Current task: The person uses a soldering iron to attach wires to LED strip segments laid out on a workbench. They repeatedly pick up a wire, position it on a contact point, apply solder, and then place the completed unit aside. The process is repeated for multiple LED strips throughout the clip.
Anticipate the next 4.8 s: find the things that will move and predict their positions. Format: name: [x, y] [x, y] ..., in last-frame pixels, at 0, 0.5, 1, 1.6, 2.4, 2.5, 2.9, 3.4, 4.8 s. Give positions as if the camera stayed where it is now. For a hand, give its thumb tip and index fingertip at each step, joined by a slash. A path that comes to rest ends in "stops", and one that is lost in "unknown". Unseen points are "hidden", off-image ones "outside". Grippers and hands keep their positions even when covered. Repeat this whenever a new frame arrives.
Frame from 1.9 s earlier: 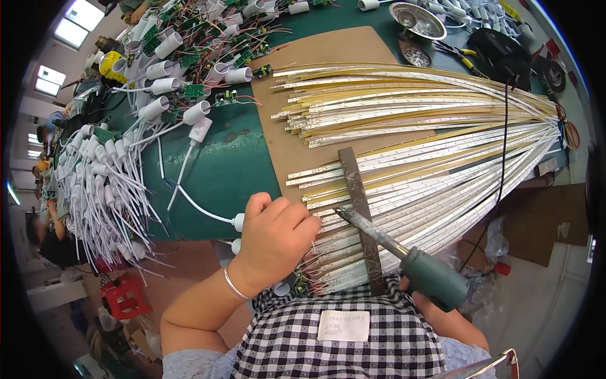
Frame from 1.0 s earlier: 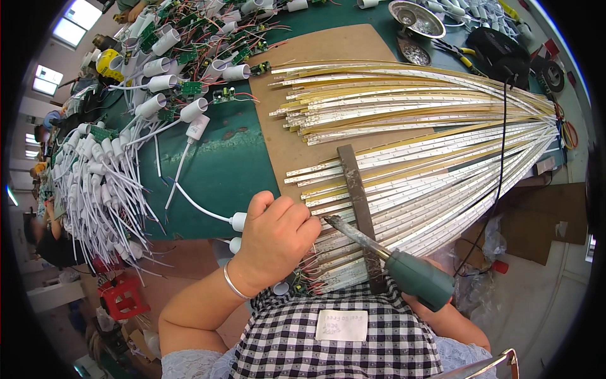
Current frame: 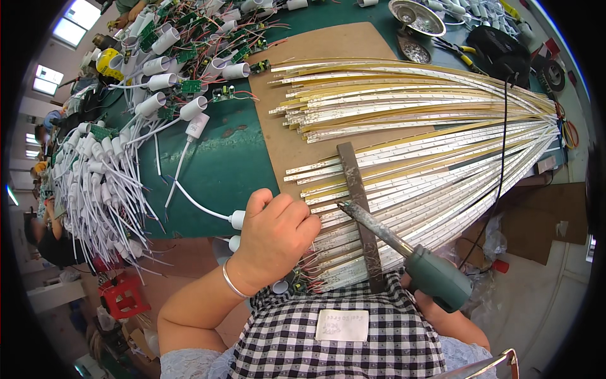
green soldering gun: [432, 275] [442, 264] [443, 262] [433, 265] [417, 272] [416, 271] [430, 271] [432, 268] [451, 263]
white lamp socket with cord and driver board: [239, 220] [238, 219] [238, 221] [238, 223] [241, 221] [241, 221] [241, 221] [241, 221] [245, 266]
left hand: [306, 230]/[310, 224] [304, 229]/[309, 224] [303, 238]/[310, 230] [313, 223]/[310, 221] [309, 222]/[310, 219] [310, 222]/[311, 220] [309, 223]/[310, 220] [308, 223]/[309, 220] [263, 270]/[265, 253]
right hand: [406, 288]/[403, 273] [424, 285]/[414, 253] [426, 283]/[414, 249] [409, 282]/[406, 264] [399, 288]/[396, 273] [399, 288]/[396, 272] [405, 287]/[402, 273] [409, 285]/[405, 272] [432, 285]/[426, 249]

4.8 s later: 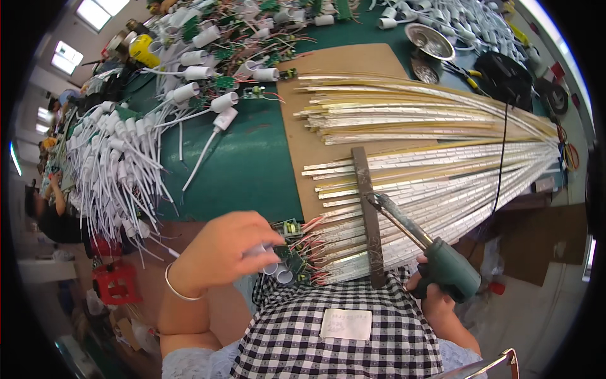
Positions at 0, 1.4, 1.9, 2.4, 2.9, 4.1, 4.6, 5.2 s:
green soldering gun: [448, 266] [449, 256] [440, 258] [432, 264] [435, 264] [412, 268] [422, 271] [417, 270]
white lamp socket with cord and driver board: [256, 250] [255, 232] hidden hidden hidden hidden hidden hidden
white lamp socket with cord and driver board: [224, 101] [227, 115] [262, 168] [262, 175] [266, 186] [260, 186] stops
left hand: [273, 255]/[277, 239] [280, 139]/[277, 135] [306, 212]/[312, 206] [316, 214]/[317, 208] [322, 210]/[322, 205] [316, 208]/[316, 205] stops
right hand: [429, 285]/[424, 254] [429, 275]/[423, 248] [423, 280]/[413, 250] [417, 284]/[405, 255] [420, 283]/[409, 253] [393, 285]/[393, 267] [399, 288]/[398, 272] [398, 289]/[400, 268]

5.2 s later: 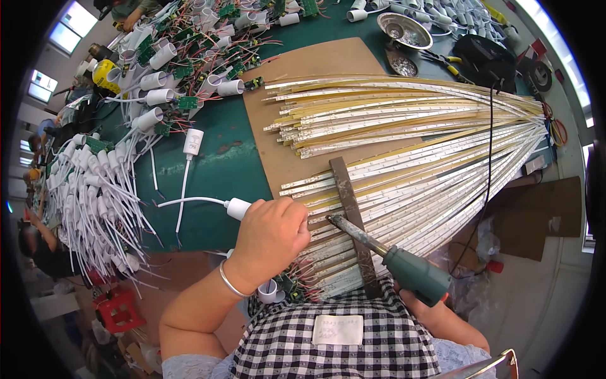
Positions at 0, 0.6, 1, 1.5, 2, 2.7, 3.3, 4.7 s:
green soldering gun: [412, 272] [414, 272] [408, 273] [405, 273] [424, 268] [426, 267] [425, 267] [420, 267]
left hand: [299, 225]/[299, 221] [300, 226]/[300, 224] [300, 226]/[299, 225] [299, 227]/[299, 225] [299, 227]/[299, 225] [290, 240]/[296, 235] [292, 236]/[290, 234] [308, 226]/[307, 222]
right hand: [395, 293]/[395, 273] [398, 292]/[394, 277] [391, 291]/[387, 276] [389, 292]/[387, 274] [410, 294]/[398, 261] [411, 291]/[398, 259] [406, 288]/[399, 264] [403, 290]/[396, 263]

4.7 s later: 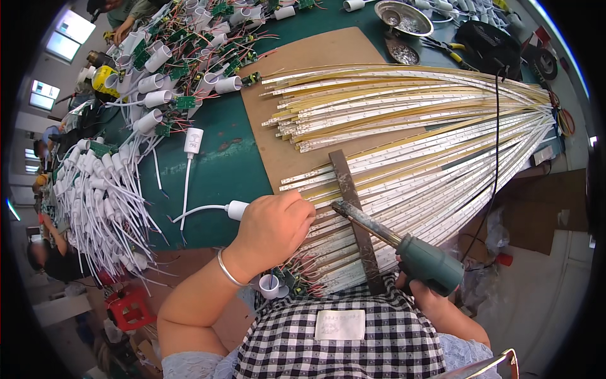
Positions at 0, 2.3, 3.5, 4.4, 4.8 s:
green soldering gun: [425, 262] [439, 247] [441, 250] [455, 244] [456, 239]
white lamp socket with cord and driver board: [240, 210] [242, 228] [236, 231] [210, 251] [220, 258]
white lamp socket with cord: [193, 140] [193, 140] [193, 140] [193, 140] [214, 171]
left hand: [309, 221]/[308, 217] [308, 222]/[306, 220] [305, 224]/[310, 218] [286, 231]/[278, 220] [214, 188]/[205, 168]
right hand: [407, 286]/[401, 257] [427, 275]/[418, 239] [429, 277]/[421, 242] [436, 275]/[428, 240] [439, 269]/[428, 236]

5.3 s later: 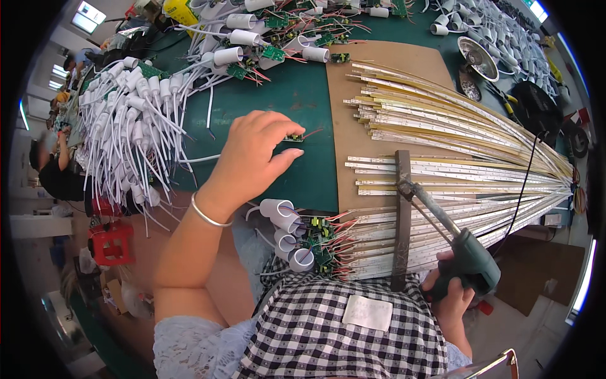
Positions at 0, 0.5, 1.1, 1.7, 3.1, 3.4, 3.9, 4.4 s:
green soldering gun: [472, 259] [470, 258] [467, 258] [468, 259] [450, 255] [437, 253] [411, 240] [408, 240]
white lamp socket with cord: hidden hidden hidden [267, 148] [299, 176] stops
small green circuit board with red wires: [294, 137] [294, 137] [304, 156] [301, 141] [329, 174] stops
left hand: [293, 154]/[298, 131] [300, 148]/[303, 125] [296, 164]/[309, 147] [279, 168]/[277, 133] [314, 185]/[316, 169] [310, 187]/[310, 167] [308, 194]/[306, 167] [309, 197]/[306, 168]
right hand: [458, 278]/[448, 252] [455, 275]/[444, 252] [450, 279]/[443, 252] [454, 275]/[444, 253] [428, 277]/[429, 243] [407, 275]/[412, 242] [392, 266]/[400, 233] [390, 267]/[400, 231]

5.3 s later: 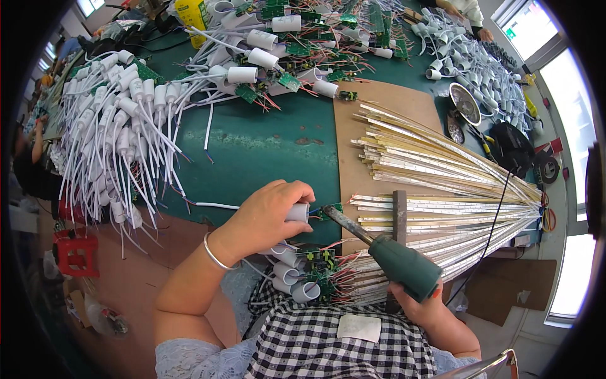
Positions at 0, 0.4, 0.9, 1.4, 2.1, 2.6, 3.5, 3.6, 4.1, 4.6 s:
green soldering gun: [401, 264] [398, 264] [450, 267] [480, 271] [502, 278] [508, 285] [500, 280] [500, 277] [502, 274] [499, 271]
white lamp socket with cord: [296, 213] [294, 213] [283, 162] [274, 157] stops
small green circuit board with red wires: [331, 211] [330, 209] [330, 209] [319, 197] [425, 184] [416, 199] hidden hidden hidden [444, 113]
left hand: [305, 229]/[307, 201] [303, 230]/[304, 200] [299, 189]/[301, 154] [314, 207]/[326, 180] [416, 194]/[434, 167] [409, 203]/[426, 186] [408, 215]/[419, 197] [406, 217]/[418, 204] [452, 124]/[454, 116] [295, 139]/[299, 122]
right hand: [386, 291]/[389, 265] [384, 289]/[387, 263] [430, 286]/[433, 254] [465, 284]/[467, 259] [490, 284]/[487, 268] [498, 287]/[496, 273] [493, 286]/[493, 272] [493, 284]/[492, 270] [494, 280]/[493, 266] [493, 277]/[489, 261]

